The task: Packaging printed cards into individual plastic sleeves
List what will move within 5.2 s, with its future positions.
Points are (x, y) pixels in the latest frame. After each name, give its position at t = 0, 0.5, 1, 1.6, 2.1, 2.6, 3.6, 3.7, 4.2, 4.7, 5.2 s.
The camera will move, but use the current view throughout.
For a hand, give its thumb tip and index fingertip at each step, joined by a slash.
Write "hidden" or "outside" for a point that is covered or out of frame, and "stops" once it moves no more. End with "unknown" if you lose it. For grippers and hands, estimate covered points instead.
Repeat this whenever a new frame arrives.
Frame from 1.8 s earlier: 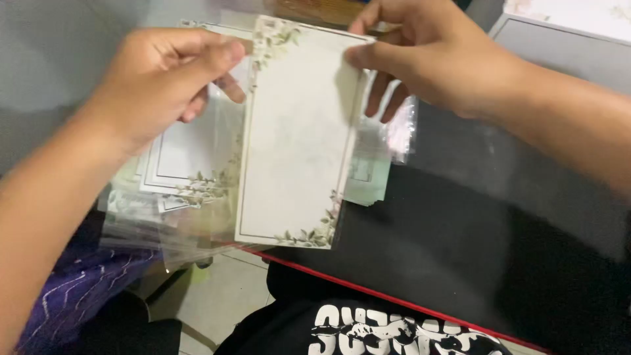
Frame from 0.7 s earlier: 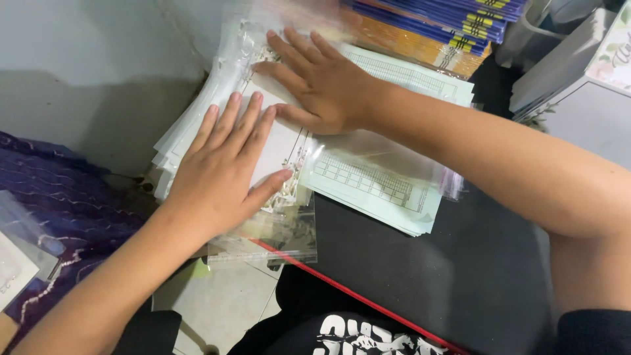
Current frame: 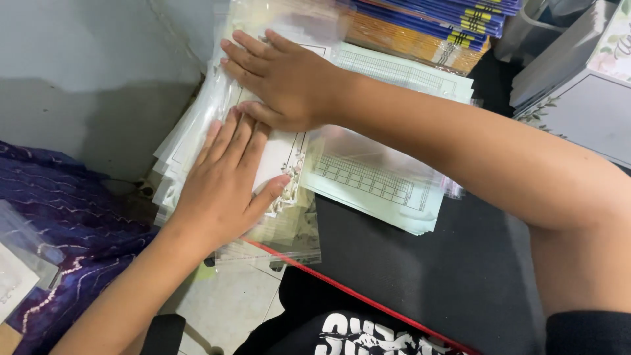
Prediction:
floral card in clear plastic sleeve: (270, 120) (273, 122) (272, 128) (278, 134) (278, 134) (259, 127) (292, 114) stops
left hand: (285, 179)/(264, 120) (286, 178)/(264, 122) (279, 172)/(270, 117) (291, 176)/(267, 128) (209, 65)/(187, 39) (235, 58)/(216, 31) (421, 256)/(472, 228) (469, 273)/(474, 278) (466, 276)/(446, 281) (583, 102)/(586, 90) (598, 87)/(590, 81)
right hand: (242, 107)/(222, 62) (243, 140)/(224, 62) (241, 103)/(223, 63) (295, 125)/(280, 91) (370, 208)/(358, 182) (310, 189)/(308, 171) (527, 283)/(529, 253) (540, 308)/(532, 270) (551, 352)/(527, 286) (603, 213)/(605, 195) (626, 198)/(623, 183)

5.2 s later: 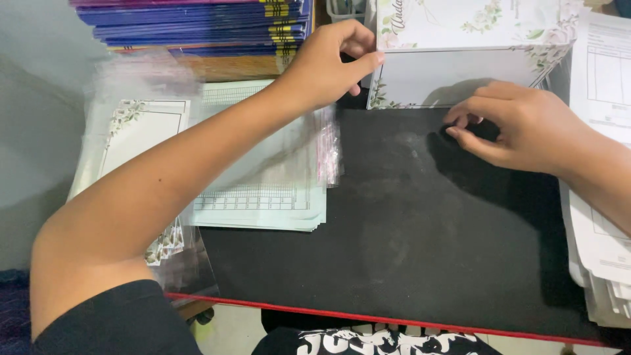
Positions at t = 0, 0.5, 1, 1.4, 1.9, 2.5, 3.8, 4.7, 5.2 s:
folded white floral invitation card: (473, 35) (473, 32) (473, 29) (472, 33) (484, 35) (483, 38) (418, 133) (406, 132) (410, 136)
left hand: (380, 57)/(376, 54) (388, 38)/(378, 53) (379, 28)/(382, 34) (374, 33)/(378, 34) (397, 73)/(411, 64) (401, 82)/(430, 13) (384, 152)/(376, 143) (344, 148)/(349, 139) (331, 138)/(349, 135)
right hand: (456, 136)/(452, 123) (457, 125)/(453, 105) (458, 124)/(455, 103) (456, 133)/(446, 109) (453, 142)/(446, 122) (455, 144)/(447, 125) (443, 145)/(452, 137) (468, 137)/(458, 136) (475, 155)/(491, 157)

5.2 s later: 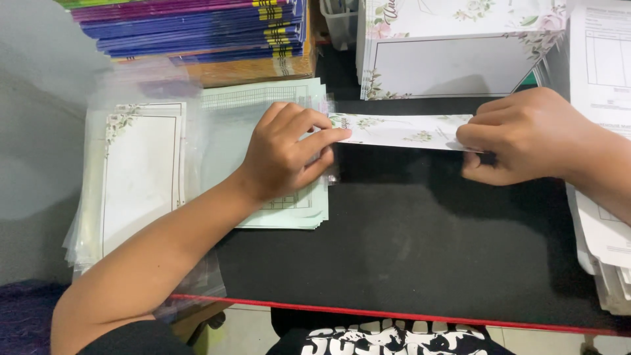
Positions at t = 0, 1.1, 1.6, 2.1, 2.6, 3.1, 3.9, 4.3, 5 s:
folded white floral invitation card: (406, 131) (407, 123) (405, 117) (402, 120) (408, 110) (403, 102) (408, 114) stops
left hand: (328, 137)/(345, 133) (328, 127)/(331, 127) (320, 115)/(320, 113) (340, 135)/(337, 128) (337, 130)/(344, 122) (314, 102)/(322, 99) (323, 113)/(322, 111) (321, 114)/(322, 111) (329, 125)/(329, 126)
right hand: (473, 147)/(490, 149) (454, 136)/(473, 132) (466, 123)/(461, 111) (451, 131)/(437, 121) (483, 94)/(463, 93) (491, 98)/(469, 79) (473, 110)/(474, 91) (470, 111)/(472, 95) (467, 111)/(468, 100)

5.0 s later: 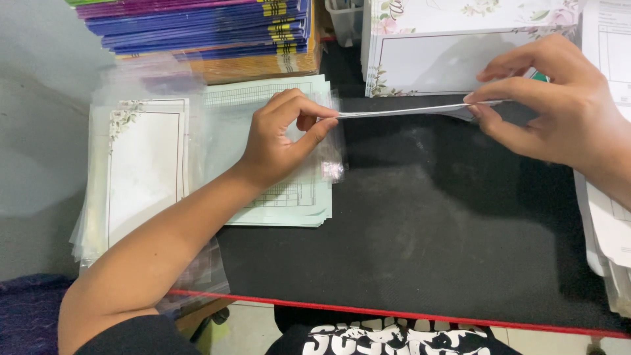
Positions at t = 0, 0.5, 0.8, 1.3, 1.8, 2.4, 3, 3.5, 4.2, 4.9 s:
folded white floral invitation card: (412, 111) (419, 122) (414, 126) (400, 103) (412, 120) (415, 92) (420, 92) (425, 85) (423, 72) (421, 95)
left hand: (333, 120)/(333, 121) (355, 163)/(358, 155) (351, 158)/(349, 157) (301, 92)/(301, 95) (319, 111)/(315, 111) (312, 99)/(309, 86) (339, 128)/(332, 128) (331, 121)/(317, 129) (336, 123)/(308, 139) (342, 140)/(307, 147)
right hand: (474, 107)/(476, 95) (435, 156)/(412, 135) (437, 148)/(421, 133) (484, 106)/(487, 95) (466, 127)/(482, 88) (463, 123)/(453, 125) (464, 118)/(465, 137) (469, 112)/(467, 120) (475, 95)/(471, 110) (498, 84)/(508, 50)

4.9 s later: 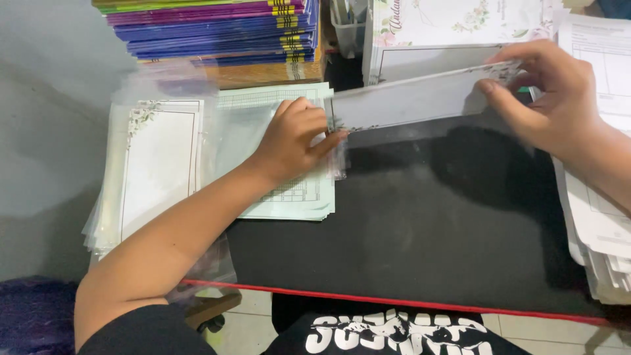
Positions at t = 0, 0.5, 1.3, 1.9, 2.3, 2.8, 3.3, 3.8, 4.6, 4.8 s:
folded white floral invitation card: (416, 99) (417, 136) (412, 189) (407, 214) (396, 168) (397, 135) (387, 135) (393, 126) (397, 144) (394, 143)
left hand: (346, 137)/(313, 144) (350, 143)/(357, 139) (343, 142)/(343, 153) (353, 171)/(327, 179) (335, 125)/(325, 145) (335, 126)/(331, 132) (320, 110)/(315, 116) (307, 95)/(298, 116) (354, 175)/(349, 163) (364, 192)/(357, 165)
right hand: (483, 90)/(491, 61) (475, 130)/(464, 119) (429, 152)/(408, 155) (418, 178)/(426, 194) (426, 128)/(424, 143) (438, 94)/(440, 95) (421, 128)/(433, 126) (468, 69)/(466, 95) (404, 155)/(396, 138) (401, 149)/(401, 144)

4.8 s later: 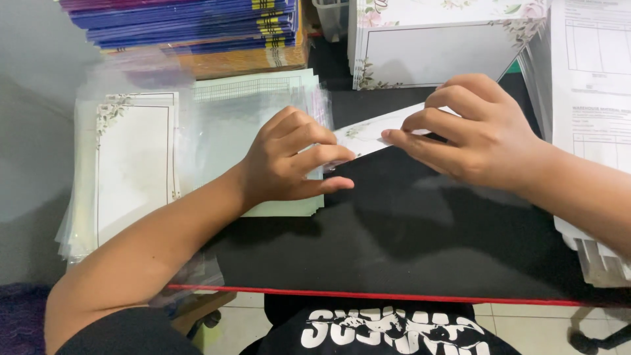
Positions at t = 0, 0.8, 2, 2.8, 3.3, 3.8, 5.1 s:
folded white floral invitation card: (385, 130) (366, 98) (381, 120) (377, 133) (352, 88) (365, 116) (381, 128)
left hand: (355, 184)/(346, 156) (299, 89)/(298, 89) (341, 138)/(334, 133) (347, 153)/(339, 149) (281, 84)/(278, 81) (325, 136)/(322, 129) (347, 150)/(339, 145)
right hand: (392, 137)/(392, 130) (415, 95)/(425, 91) (412, 133)/(410, 124) (401, 155)/(380, 139) (430, 94)/(420, 83) (401, 145)/(393, 130) (434, 151)/(421, 127)

